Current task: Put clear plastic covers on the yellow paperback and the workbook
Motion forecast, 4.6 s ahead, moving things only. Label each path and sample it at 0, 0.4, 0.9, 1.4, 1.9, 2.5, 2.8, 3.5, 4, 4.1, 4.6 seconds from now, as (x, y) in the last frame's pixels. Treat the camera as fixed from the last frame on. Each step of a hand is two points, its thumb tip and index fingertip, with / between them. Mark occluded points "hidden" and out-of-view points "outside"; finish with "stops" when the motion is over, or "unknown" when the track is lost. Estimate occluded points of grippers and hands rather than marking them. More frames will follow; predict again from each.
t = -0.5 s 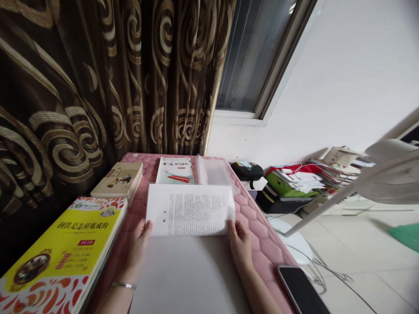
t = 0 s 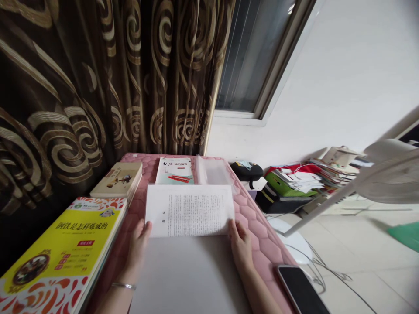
open book with white printed page: (189, 238) (189, 237) (189, 237) (189, 237) (189, 238) (189, 238) (189, 240) (185, 243) (184, 253) stops
clear plastic book cover: (190, 210) (190, 209) (190, 209) (190, 209) (189, 207) (188, 214) (187, 213) (185, 214) (185, 223) stops
left hand: (154, 221)/(154, 222) (154, 220)/(154, 222) (153, 219)/(153, 223) (153, 220)/(152, 222) (153, 215)/(153, 217) (154, 213)/(152, 213) (154, 215)/(155, 211) outside outside/(203, 299) (194, 298)/(197, 273) (188, 274)/(188, 244)

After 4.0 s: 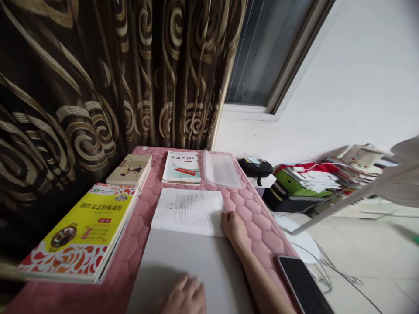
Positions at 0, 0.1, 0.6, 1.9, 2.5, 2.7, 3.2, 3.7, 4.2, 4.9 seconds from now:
left hand: (200, 294)/(204, 276) (197, 274)/(200, 253) (192, 254)/(192, 229) (192, 219)/(191, 204) (185, 216)/(186, 202) (178, 212)/(174, 200) (202, 204)/(200, 192) (183, 199)/(183, 189) (183, 198)/(182, 189) (205, 203)/(204, 193)
right hand: (225, 213)/(225, 217) (225, 213)/(225, 217) (225, 212)/(228, 209) (208, 234)/(210, 220) (196, 214)/(203, 204) (208, 215)/(215, 205) (207, 217)/(214, 206) (190, 206)/(195, 196) (205, 198)/(211, 191) (208, 199)/(214, 191)

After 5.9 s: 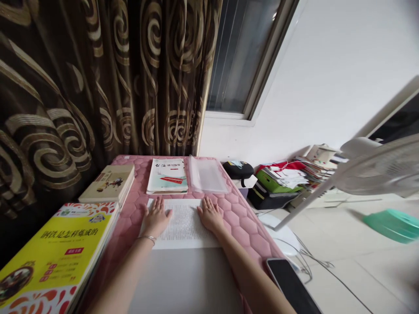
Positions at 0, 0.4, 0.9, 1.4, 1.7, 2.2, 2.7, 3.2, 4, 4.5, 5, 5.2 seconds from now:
left hand: (169, 210)/(164, 200) (149, 220)/(151, 211) (153, 237)/(150, 226) (151, 238)/(150, 226) (151, 238)/(150, 227) (150, 238)/(149, 226) (150, 238)/(150, 227) (150, 238)/(149, 226) (150, 235)/(149, 225) (206, 237)/(206, 223) (217, 240)/(212, 225) (218, 241)/(212, 225)
right hand: (198, 207)/(203, 199) (198, 209)/(204, 200) (163, 214)/(171, 208) (149, 199)/(159, 199) (148, 209)/(156, 205) (148, 202)/(156, 200) (144, 220)/(152, 217) (148, 198)/(155, 199) (201, 234)/(201, 221) (210, 231)/(202, 222) (209, 207)/(214, 207) (208, 198)/(213, 200)

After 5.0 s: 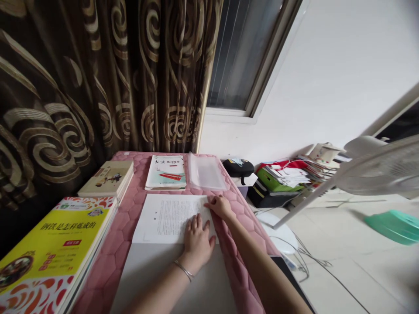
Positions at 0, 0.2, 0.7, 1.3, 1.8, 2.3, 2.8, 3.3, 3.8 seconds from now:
left hand: (213, 236)/(209, 221) (214, 237)/(208, 221) (214, 236)/(208, 220) (215, 237)/(208, 220) (215, 237)/(209, 220) (214, 236)/(206, 218) (175, 229)/(176, 219) (181, 209)/(180, 199) (168, 210)/(170, 198)
right hand: (207, 204)/(211, 204) (206, 195)/(211, 197) (210, 215)/(215, 213) (207, 195)/(213, 197) (208, 207)/(214, 207) (201, 211)/(197, 207) (200, 227)/(200, 215) (200, 228)/(199, 216) (161, 208)/(167, 197)

